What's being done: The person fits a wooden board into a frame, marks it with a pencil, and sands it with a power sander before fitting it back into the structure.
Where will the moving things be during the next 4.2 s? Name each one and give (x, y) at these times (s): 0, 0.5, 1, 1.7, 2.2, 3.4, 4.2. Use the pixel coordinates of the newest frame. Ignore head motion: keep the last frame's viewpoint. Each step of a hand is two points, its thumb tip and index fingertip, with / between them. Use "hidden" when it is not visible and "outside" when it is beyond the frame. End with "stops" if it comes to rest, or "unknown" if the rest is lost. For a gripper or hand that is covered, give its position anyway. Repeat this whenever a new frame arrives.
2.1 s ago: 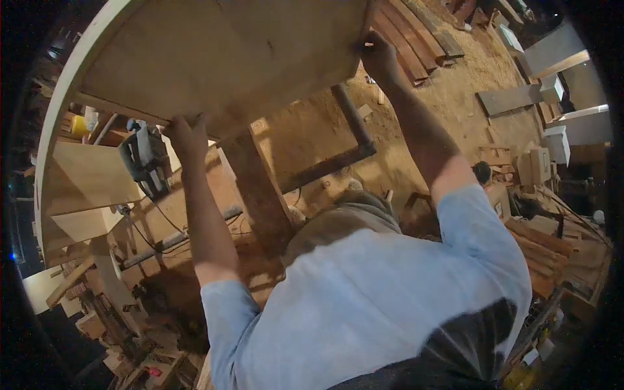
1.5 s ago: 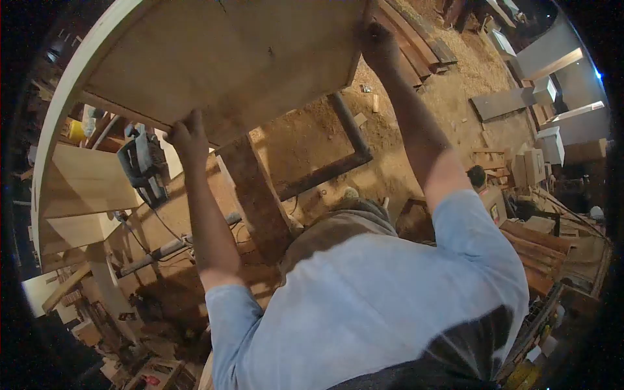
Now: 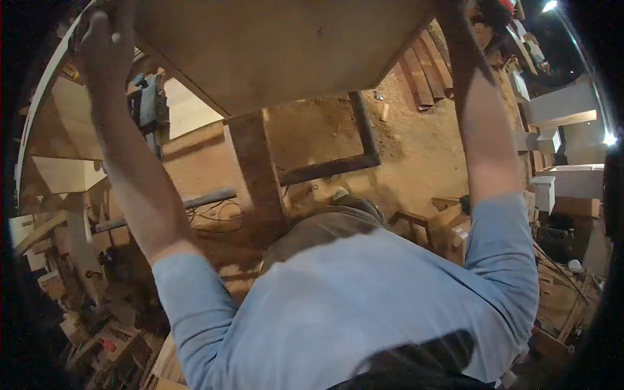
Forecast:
left hand: (116, 15)/(109, 2) (112, 11)/(108, 0) (119, 3)/outside (112, 7)/(111, 1) (103, 21)/(104, 20) outside/(108, 22) outside/(108, 20)

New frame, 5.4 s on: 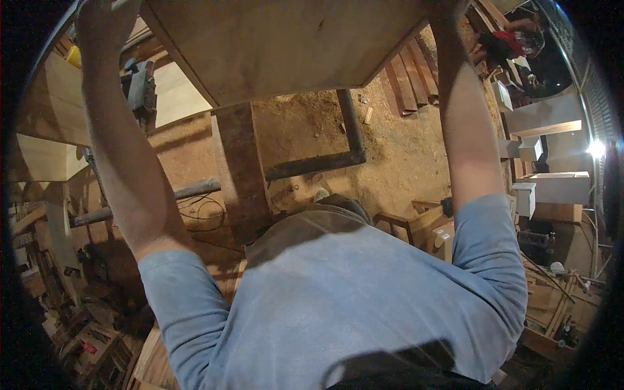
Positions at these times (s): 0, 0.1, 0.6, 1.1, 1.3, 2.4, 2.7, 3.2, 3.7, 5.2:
plywood board with a curved edge: (276, 36) (275, 36) (275, 37) (273, 37) (279, 35) (291, 22) (290, 20) (306, 10) (333, 12) (258, 41)
left hand: outside outside outside outside outside (208, 81)/(207, 77) (206, 80)/(205, 82) (192, 50)/(183, 52) (194, 39)/(176, 48) (237, 172)/(231, 175)
right hand: outside outside outside outside outside (393, 34)/(401, 30) (381, 53)/(382, 48) (353, 90)/(357, 94) (341, 118)/(341, 111) (310, 190)/(320, 156)

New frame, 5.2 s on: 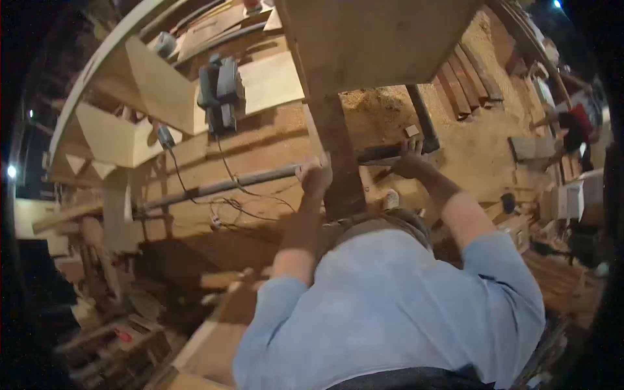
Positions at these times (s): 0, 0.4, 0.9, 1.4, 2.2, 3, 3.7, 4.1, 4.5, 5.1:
left hand: (327, 156)/(319, 161) (323, 159)/(320, 157) (299, 68)/(284, 70) (293, 38)/(283, 45) (321, 132)/(311, 140) (320, 134)/(314, 138) (322, 132)/(313, 145) (321, 132)/(312, 143) (311, 138)/(300, 141) (557, 254)/(544, 248)
right hand: (392, 175)/(399, 144) (388, 175)/(401, 142) (390, 174)/(399, 142) (388, 169)/(397, 140) (390, 170)/(396, 141) (390, 171)/(397, 157) (388, 173)/(399, 155) (386, 173)/(397, 142) (391, 155)/(391, 140) (432, 93)/(426, 84)

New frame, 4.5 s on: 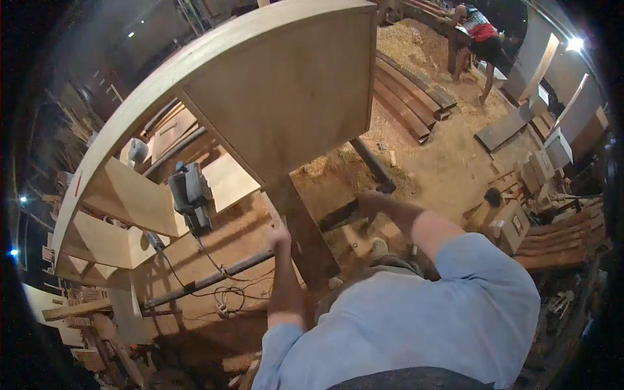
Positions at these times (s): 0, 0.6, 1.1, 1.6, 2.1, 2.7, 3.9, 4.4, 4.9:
plywood board with a curved edge: (285, 96) (285, 96) (287, 99) (288, 99) (291, 107) (354, 186) (336, 157) (299, 115) (291, 109)
left hand: (278, 220)/(271, 224) (458, 287)/(451, 280) (422, 339)/(398, 315) (317, 188)/(302, 202) (210, 144)/(203, 143) (249, 271)/(264, 239) (214, 232)/(232, 206) (172, 152)/(180, 143) (180, 118)/(188, 120)
right hand: (357, 210)/(354, 196) (360, 147)/(354, 139) (363, 35)/(366, 12) (366, 30)/(366, 10) (367, 27)/(371, 10) (440, 148)/(428, 140) (428, 111)/(416, 102) (390, 57)/(380, 56) (381, 44)/(366, 45)

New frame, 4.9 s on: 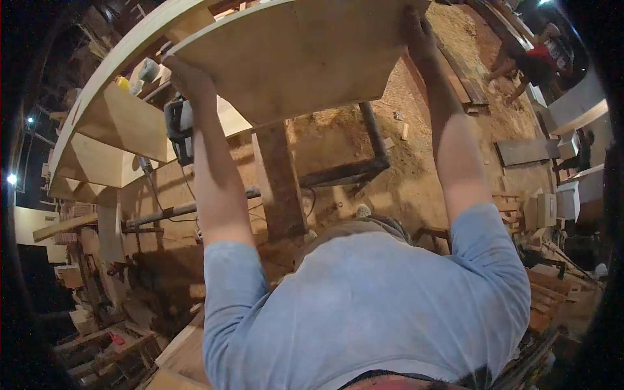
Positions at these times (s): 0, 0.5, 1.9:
plywood board with a curved edge: (300, 57) (312, 80) (221, 116)
left hand: (170, 56)/(183, 56) (216, 107)/(205, 104) (145, 130)/(160, 123)
right hand: (419, 16)/(403, 12) (420, 76)/(408, 69) (296, 2)/outside

